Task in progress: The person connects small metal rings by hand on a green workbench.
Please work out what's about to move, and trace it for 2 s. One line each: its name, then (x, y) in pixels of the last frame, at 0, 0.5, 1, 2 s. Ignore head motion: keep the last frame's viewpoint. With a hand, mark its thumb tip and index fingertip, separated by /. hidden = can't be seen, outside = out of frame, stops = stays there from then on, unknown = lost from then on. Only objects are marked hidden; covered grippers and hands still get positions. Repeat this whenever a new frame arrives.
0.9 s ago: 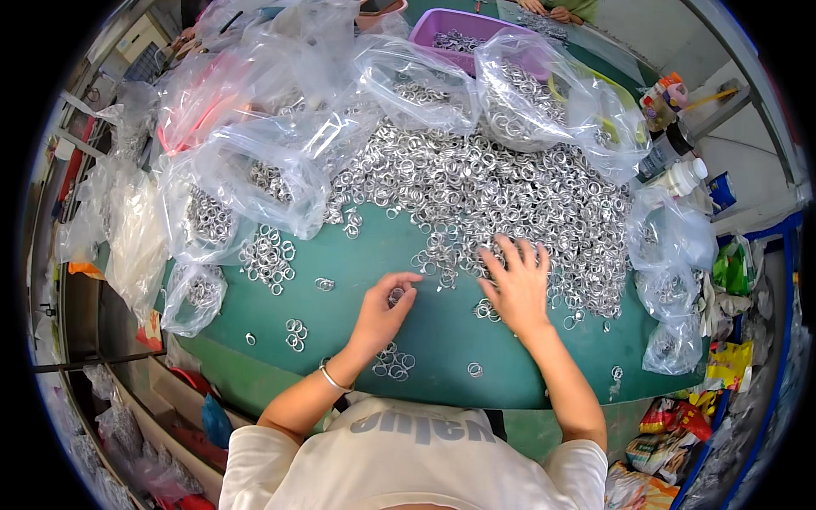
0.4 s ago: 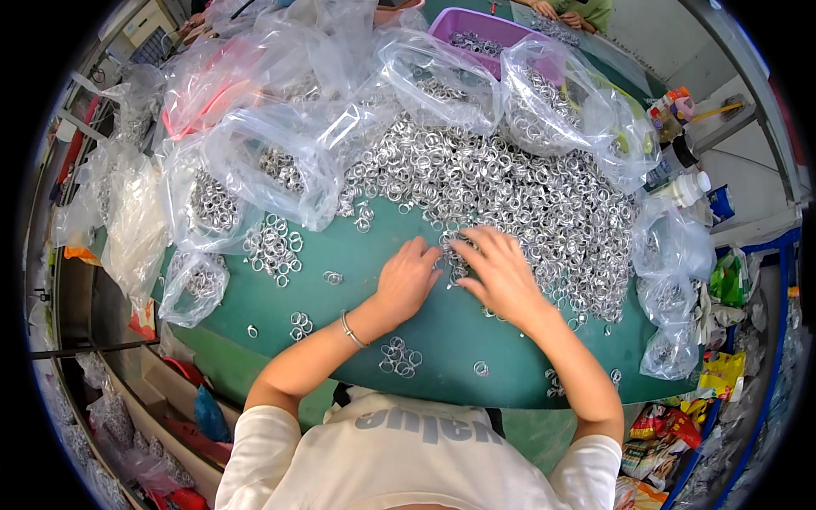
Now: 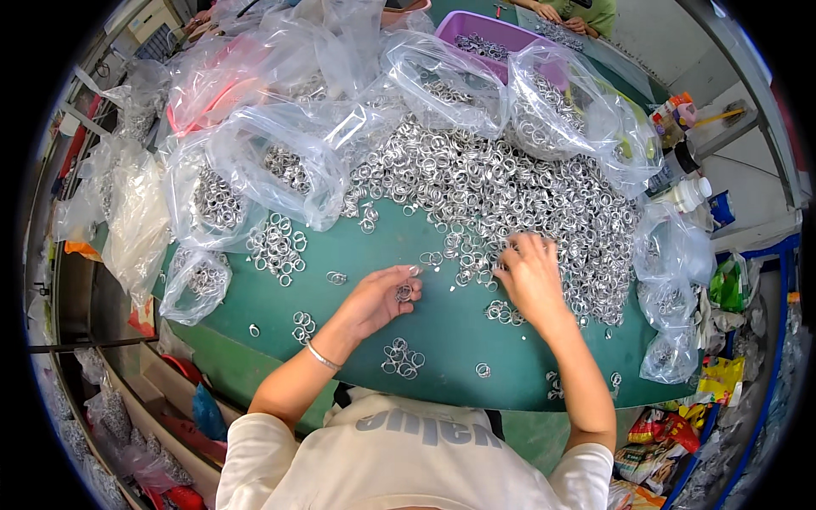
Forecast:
small bunch of silver rings: (404, 293) (406, 283) (403, 270) (401, 303)
left hand: (409, 272)/(421, 272) (416, 267)/(420, 260) (424, 270)/(426, 256) (398, 293)/(412, 280)
right hand: (496, 274)/(499, 255) (473, 265)/(479, 248) (476, 268)/(483, 251) (445, 276)/(445, 257)

